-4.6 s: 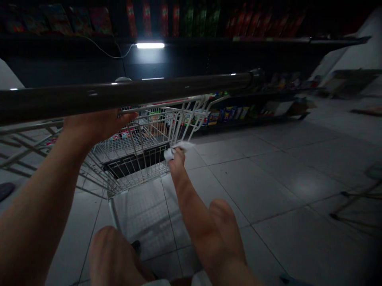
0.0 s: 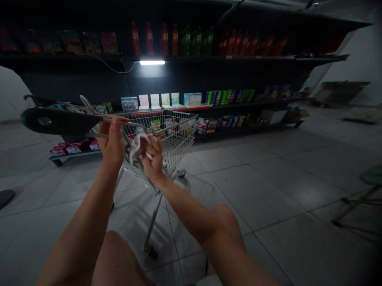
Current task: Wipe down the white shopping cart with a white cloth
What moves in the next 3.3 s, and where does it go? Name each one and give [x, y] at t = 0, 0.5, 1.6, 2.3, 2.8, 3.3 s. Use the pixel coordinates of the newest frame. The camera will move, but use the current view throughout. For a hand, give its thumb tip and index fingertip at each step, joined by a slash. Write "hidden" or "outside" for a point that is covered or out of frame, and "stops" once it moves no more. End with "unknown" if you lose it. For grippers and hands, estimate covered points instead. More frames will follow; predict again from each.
white wire shopping cart: [156, 147] [156, 142] [162, 143] stops
white cloth: [138, 146] [161, 162] [162, 173] [166, 186] [166, 181] [167, 175]
right hand: [143, 151]/[140, 142] [165, 169]/[164, 169] [160, 179]/[161, 174] [164, 186]/[168, 183] unknown

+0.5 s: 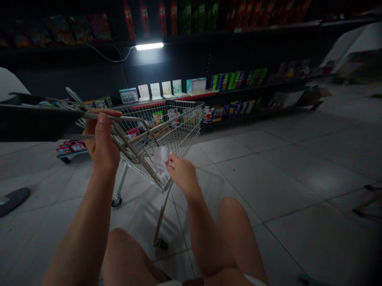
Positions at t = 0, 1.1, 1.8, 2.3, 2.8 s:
white wire shopping cart: [152, 139] [159, 140] [165, 141] stops
white cloth: [162, 159] [165, 169] [170, 181] [170, 177] [170, 171]
right hand: [167, 166]/[166, 166] [163, 175]/[163, 170] [168, 181]/[172, 178] unknown

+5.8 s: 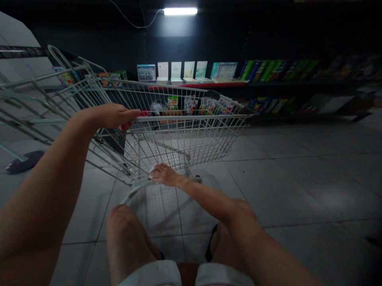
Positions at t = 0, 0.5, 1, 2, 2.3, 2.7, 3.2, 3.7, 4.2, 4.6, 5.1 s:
white wire shopping cart: hidden [159, 139] [159, 138] [159, 133] [159, 134] [156, 135] [149, 138] [139, 139] [135, 139] [132, 138] [118, 132]
white cloth: hidden [152, 127] [171, 167] hidden hidden [175, 160] [166, 136] [216, 110] [217, 115] [200, 138] [190, 152]

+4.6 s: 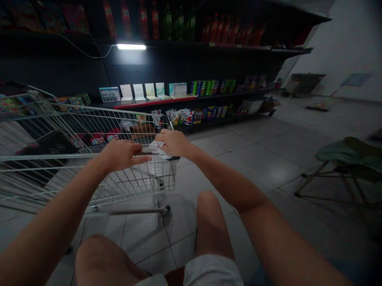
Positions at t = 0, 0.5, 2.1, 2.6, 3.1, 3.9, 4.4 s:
white wire shopping cart: [95, 159] [82, 156] [94, 155] [100, 151] [95, 152] [90, 153] [100, 159]
white cloth: [158, 149] [149, 161] [167, 199] [165, 172] [162, 154] [158, 127] [162, 136]
left hand: [146, 156]/[134, 158] [143, 162]/[129, 164] [165, 148]/[157, 157] [164, 148]/[156, 157] [167, 160]/[153, 156] [163, 166]/[154, 164] [155, 192]/[142, 190]
right hand: [160, 145]/[156, 145] [149, 159]/[146, 160] [164, 192]/[165, 189] [162, 169]/[162, 166] unknown

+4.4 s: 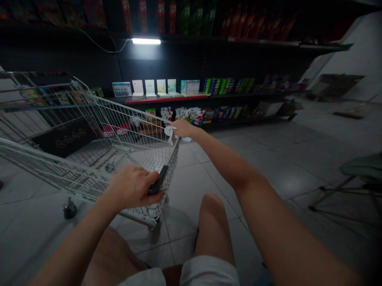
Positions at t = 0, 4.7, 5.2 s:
white wire shopping cart: [110, 153] [129, 154] [129, 152]
left hand: [161, 190]/[148, 187] [115, 199]/[100, 188] [151, 201]/[132, 193]

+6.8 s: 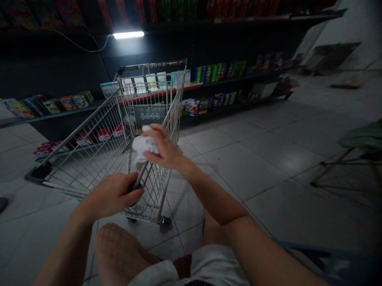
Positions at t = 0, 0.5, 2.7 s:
white cloth: [143, 146] [147, 151] [149, 172]
left hand: [144, 190]/[135, 193] [143, 188]/[135, 192] [121, 185]/[115, 188]
right hand: [148, 152]/[145, 138] [151, 150]/[146, 149] [151, 175]/[153, 169]

